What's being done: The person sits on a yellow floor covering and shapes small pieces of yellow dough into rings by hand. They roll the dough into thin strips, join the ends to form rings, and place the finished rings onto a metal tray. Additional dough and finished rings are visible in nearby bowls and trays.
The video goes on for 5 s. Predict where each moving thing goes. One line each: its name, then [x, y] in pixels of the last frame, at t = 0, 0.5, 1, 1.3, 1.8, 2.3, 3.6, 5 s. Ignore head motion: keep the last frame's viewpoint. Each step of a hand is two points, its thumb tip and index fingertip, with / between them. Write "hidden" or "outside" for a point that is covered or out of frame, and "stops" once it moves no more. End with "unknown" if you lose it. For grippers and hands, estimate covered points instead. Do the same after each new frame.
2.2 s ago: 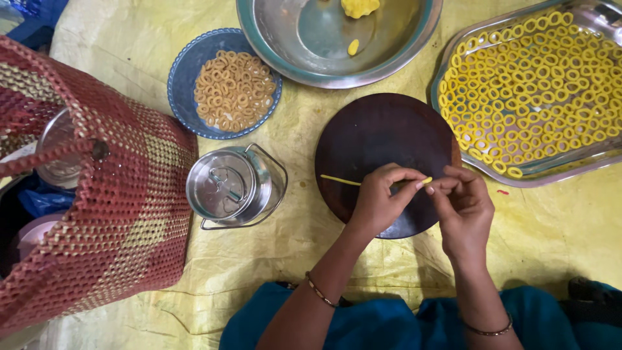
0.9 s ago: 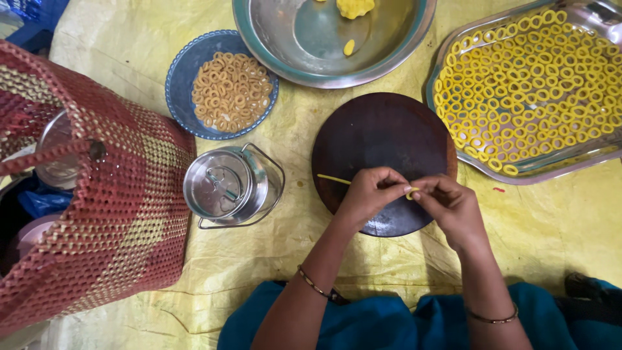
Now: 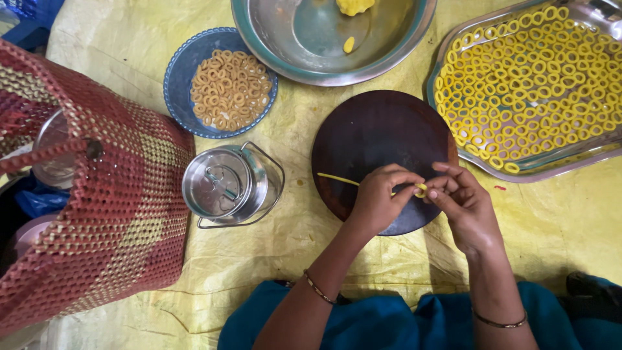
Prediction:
thin yellow dough strip: [365, 186] [364, 185] [364, 185] [364, 185] [364, 185] [364, 185] [364, 185] [392, 190]
yellow dough ring: [420, 191] [417, 186] [408, 189] [410, 177] [409, 171] [431, 174] hidden [523, 169]
left hand: [416, 189]/[421, 181] [415, 186]/[411, 182] [407, 174]/[411, 181] [402, 168]/[407, 175] [403, 175]/[408, 171] [412, 176]/[426, 180] [410, 176]/[416, 178] [395, 185]/[390, 172]
right hand: [432, 191]/[435, 166] [443, 182]/[446, 163] [446, 181]/[450, 164] [441, 183]/[443, 167] [445, 180]/[438, 169] [433, 181]/[438, 174] [536, 167]/[531, 167] [427, 196]/[429, 187]

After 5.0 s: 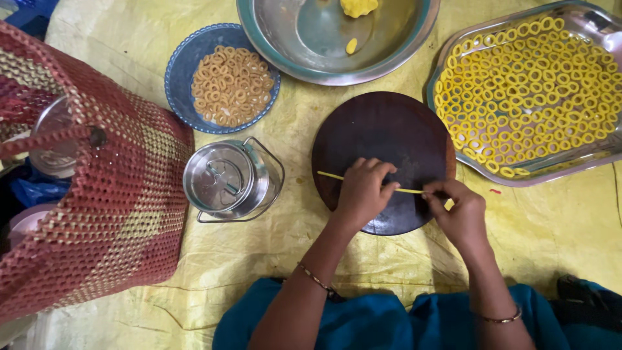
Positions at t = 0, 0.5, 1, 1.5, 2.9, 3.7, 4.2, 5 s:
thin yellow dough strip: [393, 189] [394, 179] [387, 177] [392, 181] hidden hidden [397, 182] [397, 182]
yellow dough ring: hidden hidden hidden [418, 180] [415, 179] [409, 187] [400, 160] [398, 161]
left hand: [396, 184]/[391, 171] [401, 183]/[393, 182] [403, 175]/[402, 173] [413, 184]/[408, 181] [403, 177]/[394, 171] [408, 184]/[407, 182] [390, 162]/[398, 163] [387, 160]/[394, 163]
right hand: [427, 195]/[429, 187] [440, 178]/[442, 171] [416, 184]/[418, 170] [421, 177]/[427, 163] [421, 183]/[421, 173] [421, 186]/[426, 162] [432, 177]/[438, 161] [426, 180]/[426, 167]

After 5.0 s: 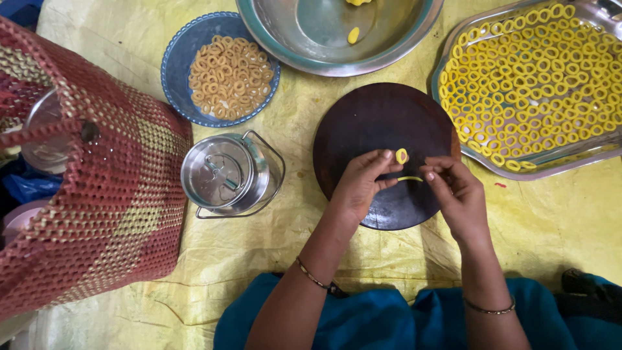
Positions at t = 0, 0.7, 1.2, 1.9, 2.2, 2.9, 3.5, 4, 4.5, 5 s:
thin yellow dough strip: [400, 179] [400, 179] [400, 179] [400, 179] [400, 179] [400, 179] [396, 183] [411, 175] [421, 166] [418, 174]
yellow dough ring: [401, 156] [425, 161] hidden hidden hidden [542, 162] stops
left hand: [389, 154]/[397, 158] [409, 167]/[420, 168] [407, 169]/[407, 168] [402, 169]/[406, 165] [403, 168]/[406, 165] [371, 142]/[373, 154] [387, 165]/[384, 155] [399, 182]/[397, 175] [411, 180]/[406, 175] [417, 177]/[413, 174]
right hand: [429, 175]/[429, 162] [428, 169]/[431, 163] [544, 155]/[549, 155] [545, 160]/[549, 159] [550, 162]/[544, 161] [483, 169]/[482, 167] [423, 185]/[424, 178] [436, 174]/[436, 166] [447, 167]/[449, 161] [431, 180]/[432, 166]

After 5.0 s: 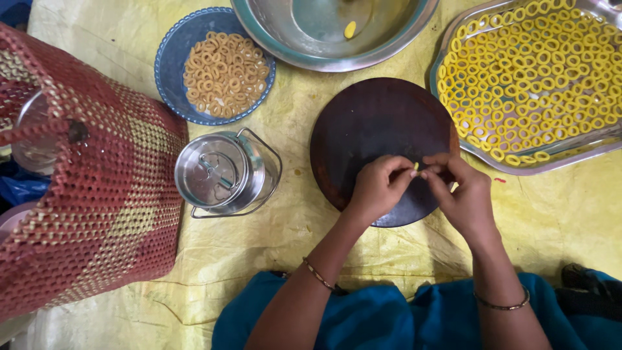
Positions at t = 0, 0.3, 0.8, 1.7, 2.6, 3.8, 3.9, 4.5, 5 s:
thin yellow dough strip: [415, 168] [407, 177] [395, 189] hidden hidden hidden hidden hidden [371, 175]
yellow dough ring: hidden hidden [412, 171] [417, 172] [410, 173] [405, 161] [405, 157] [407, 160] [429, 154]
left hand: [413, 171]/[410, 168] [419, 177]/[416, 172] [407, 167]/[410, 173] [400, 170]/[394, 164] [409, 172]/[405, 169] [397, 159]/[402, 160] [396, 159]/[401, 159] [401, 160]/[407, 161] [419, 164]/[430, 158]
right hand: [428, 174]/[429, 160] [426, 174]/[430, 155] [428, 171]/[423, 159] [424, 172]/[422, 164] [426, 173]/[430, 150] [423, 174]/[422, 159] [423, 173]/[423, 159] [425, 169]/[426, 157] [432, 161]/[432, 154]

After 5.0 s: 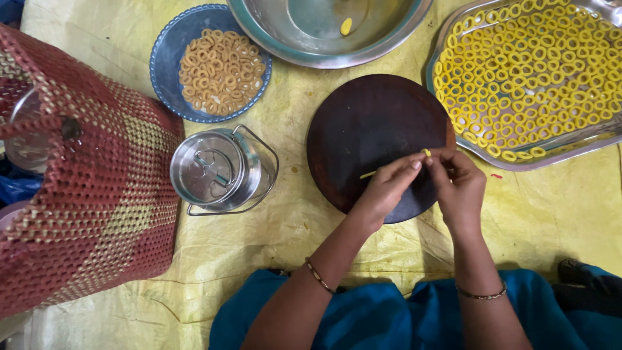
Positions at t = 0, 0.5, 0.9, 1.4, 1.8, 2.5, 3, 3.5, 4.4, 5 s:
yellow dough ring: [426, 153] [545, 133] hidden hidden hidden hidden hidden hidden hidden hidden
left hand: [416, 163]/[427, 156] [406, 161]/[409, 156] [406, 161]/[407, 157] [406, 161]/[409, 156] [406, 162]/[409, 156] [406, 162]/[408, 155] [405, 161]/[408, 155] [405, 161]/[408, 155] [399, 157]/[402, 152] [377, 143]/[381, 143]
right hand: [429, 160]/[429, 153] [552, 140]/[553, 134] [559, 143]/[556, 141] [570, 148]/[555, 148] [545, 156]/[531, 158] [530, 155]/[530, 153] [540, 156]/[534, 153] [550, 157]/[538, 155] [552, 161]/[535, 155] [546, 152]/[535, 147]

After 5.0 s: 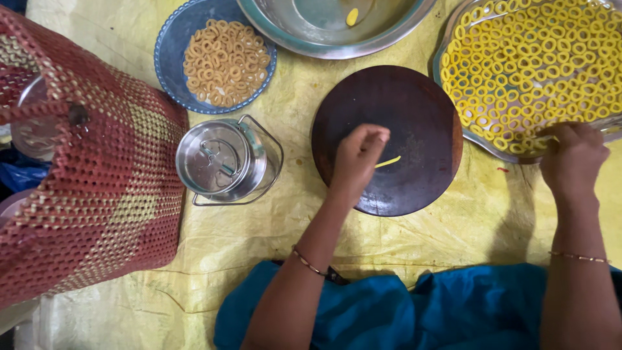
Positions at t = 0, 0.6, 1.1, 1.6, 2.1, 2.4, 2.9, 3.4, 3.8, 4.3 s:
thin yellow dough strip: [387, 162] [373, 167] [373, 195] [386, 151] [387, 151] [403, 145] [401, 156] [409, 155] [405, 154] [402, 159]
left hand: [384, 136]/[387, 137] [357, 121]/[365, 127] [354, 121]/[359, 123] [348, 119]/[353, 120] [375, 133]/[375, 137] [399, 148]/[405, 162] [391, 143]/[397, 140] [398, 146]/[404, 142] [402, 147]/[404, 144] [403, 149]/[404, 150]
right hand: [552, 149]/[542, 144] [363, 145]/[370, 105] [360, 198]/[370, 152] [391, 108]/[401, 81] [401, 155]/[403, 145] [418, 146]/[419, 139] [415, 163]/[418, 148] [421, 151]/[426, 144] [414, 157]/[425, 136] [414, 157]/[415, 144]

